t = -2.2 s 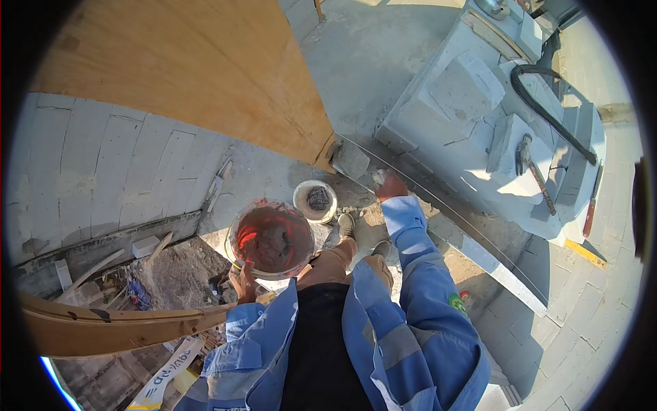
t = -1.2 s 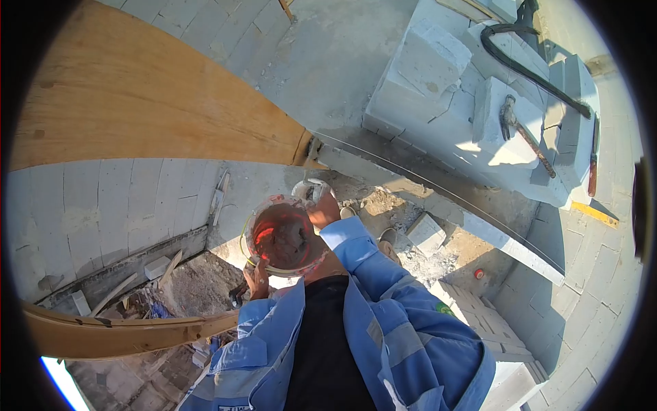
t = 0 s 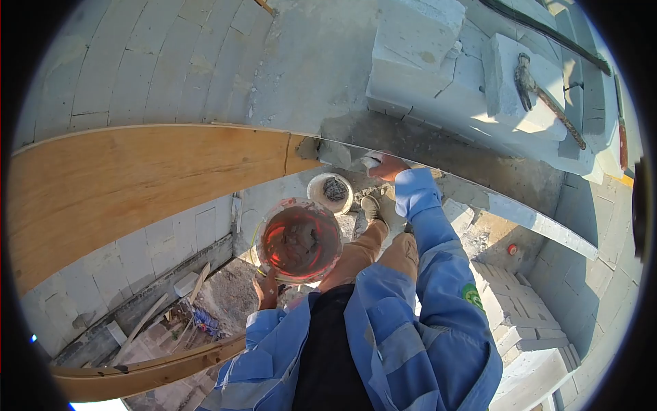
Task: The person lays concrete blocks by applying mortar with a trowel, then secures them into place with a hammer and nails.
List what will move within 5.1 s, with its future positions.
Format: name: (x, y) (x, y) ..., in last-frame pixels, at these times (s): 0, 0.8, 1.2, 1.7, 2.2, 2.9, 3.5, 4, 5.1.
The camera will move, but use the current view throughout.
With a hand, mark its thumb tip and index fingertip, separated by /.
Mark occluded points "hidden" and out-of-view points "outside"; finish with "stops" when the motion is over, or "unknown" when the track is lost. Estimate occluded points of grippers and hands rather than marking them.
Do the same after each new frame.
mortar trowel: (347, 158) (342, 161) (314, 181) (313, 201) (320, 198) (316, 189) (289, 203) (289, 218) (322, 241)
left hand: (274, 270)/(274, 270) (281, 267)/(281, 264) (287, 260)/(285, 259) (292, 258)/(291, 257) (288, 259)/(288, 258) (290, 256)/(289, 256) (292, 255)/(291, 255) (295, 253)/(293, 253) (282, 263)/(277, 264)
right hand: (369, 173)/(366, 160) (372, 174)/(364, 157) (322, 210)/(330, 195) (318, 229)/(324, 213) (324, 214)/(323, 207) (322, 213)/(327, 207) (297, 212)/(304, 200) (304, 240)/(310, 221) (341, 252)/(341, 241)

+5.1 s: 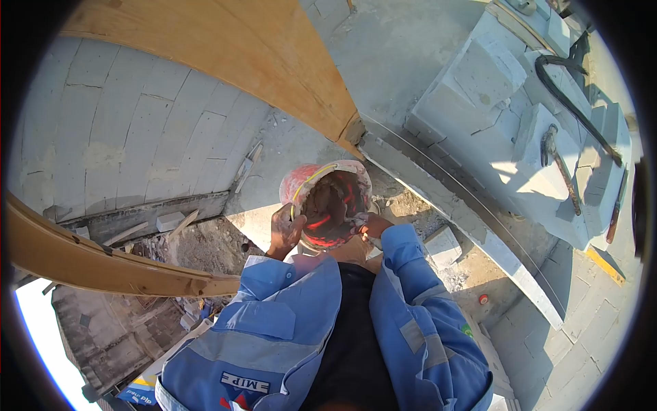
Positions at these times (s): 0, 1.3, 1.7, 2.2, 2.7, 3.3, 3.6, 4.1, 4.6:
red mortar bucket: (326, 206) (315, 198) (312, 197) (354, 209) (425, 286) (498, 390) outside outside outside
mortar trowel: (344, 213) (345, 178) (335, 156) (362, 236) (462, 321) stops
left hand: (303, 219)/(297, 218) (292, 211)/(292, 209) (296, 212)/(296, 210) (335, 228)/(332, 227) (405, 302)/(403, 297) (501, 383)/(510, 376) outside outside outside
right hand: (351, 232)/(352, 224) (343, 199)/(353, 188) (329, 193)/(338, 183) (367, 254)/(373, 245) (440, 328)/(441, 321) (435, 376)/(432, 371) (426, 392)/(423, 386) outside outside

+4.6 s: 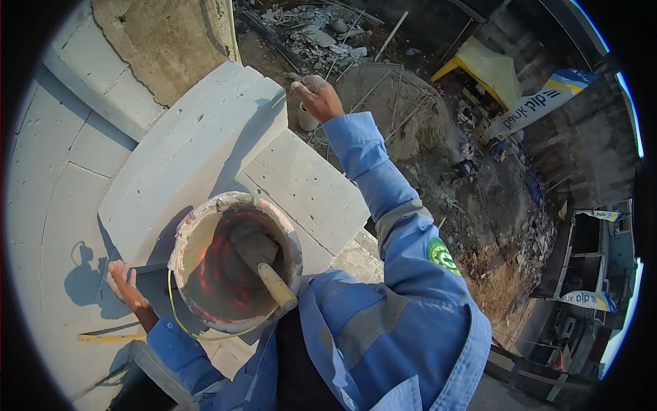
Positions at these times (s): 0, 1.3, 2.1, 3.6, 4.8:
long white concrete block: (190, 162) (157, 194) (280, 406) outside outside
left hand: (109, 268)/(118, 265) (145, 317)/(104, 307) outside outside outside
right hand: (296, 86)/(305, 84) (226, 117)/(162, 95) outside outside outside

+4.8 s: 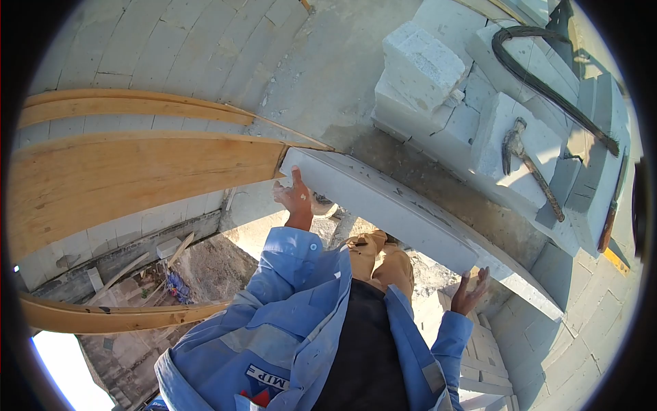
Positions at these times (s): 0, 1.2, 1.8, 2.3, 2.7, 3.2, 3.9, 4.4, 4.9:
long white concrete block: (380, 211) (379, 213) (379, 213) (379, 207) (390, 205) (368, 196) (358, 190) (379, 210) (380, 213)
claw hammer: (529, 164) (529, 164) (529, 164) (528, 163) (520, 159) (369, 194) (364, 197) (490, 307) (464, 286)
left hand: (296, 169)/(280, 177) (303, 171)/(289, 164) (296, 168)/(277, 163) (302, 164)/(291, 156) (284, 160)/(290, 167) (283, 161)/(290, 169) (284, 162)/(290, 166) (287, 159)/(292, 169) (286, 163)/(304, 175)
right hand: (465, 272)/(486, 267) (461, 257)/(462, 252) (463, 259)/(465, 258) (532, 184)/(544, 175) (519, 189)/(524, 185) (376, 210)/(383, 202) (374, 216)/(386, 214) (483, 314)/(475, 324) (462, 288)/(462, 292)

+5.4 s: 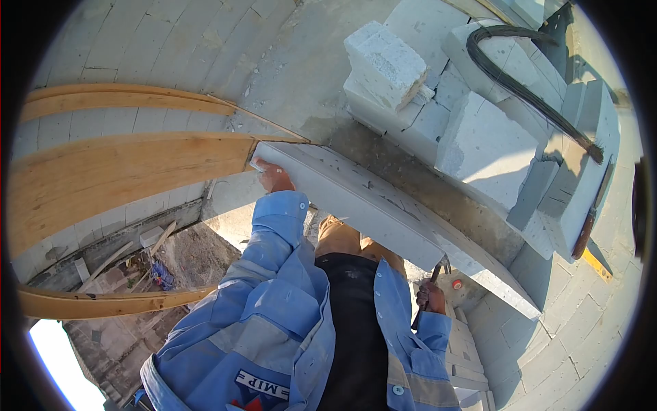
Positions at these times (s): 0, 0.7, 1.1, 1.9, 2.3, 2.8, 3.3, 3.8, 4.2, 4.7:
long white concrete block: (347, 206) (349, 204) (353, 199) (345, 176) (350, 188) (350, 203) stops
claw hammer: (433, 279) (443, 275) (450, 272) (365, 204) (406, 239) (448, 305) (434, 264) (438, 262) (453, 270) (448, 199)
left hand: (255, 156)/(273, 168) (261, 155)/(267, 167) (270, 159)/(265, 163) (263, 157)/(271, 162) (265, 158)/(275, 162) (383, 210)/(365, 178) (396, 212)/(389, 183) (394, 208)/(385, 191) (391, 205)/(380, 187) (276, 170)/(284, 175)
right hand: (429, 282)/(430, 284) (430, 278)/(432, 279) (435, 293)/(436, 294) (360, 234)/(367, 226) (395, 264)/(406, 265) (442, 314)/(437, 325) (429, 270)/(430, 279) (431, 268)/(432, 276) (444, 288)/(445, 294) (426, 253)/(437, 251)

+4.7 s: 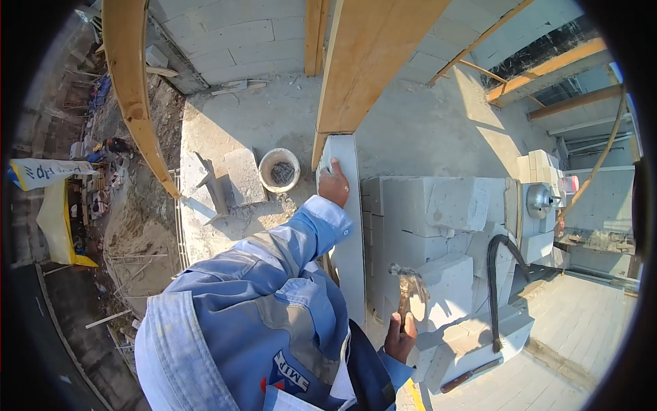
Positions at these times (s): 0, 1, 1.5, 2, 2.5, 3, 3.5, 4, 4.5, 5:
claw hammer: (407, 296) (356, 164) (381, 290) (364, 307) (347, 284) (359, 296) (348, 248) (344, 252) (354, 354) (324, 364)
left hand: (336, 162)/(328, 169) (332, 160)/(329, 169) (330, 174)/(322, 162) (319, 205)/(324, 205) (333, 209)/(333, 213) (342, 166)/(327, 154) (337, 153)/(324, 161) (345, 154)/(338, 163) (348, 164)/(332, 142) (341, 212)/(352, 157)
right hand: (396, 315)/(395, 319) (357, 182)/(363, 188) (375, 299)/(371, 303) (357, 316)/(358, 316) (344, 298)/(349, 304) (355, 291)/(361, 287) (344, 270)/(351, 272) (344, 267)/(349, 274) (341, 359)/(330, 364) (330, 363)/(321, 361)

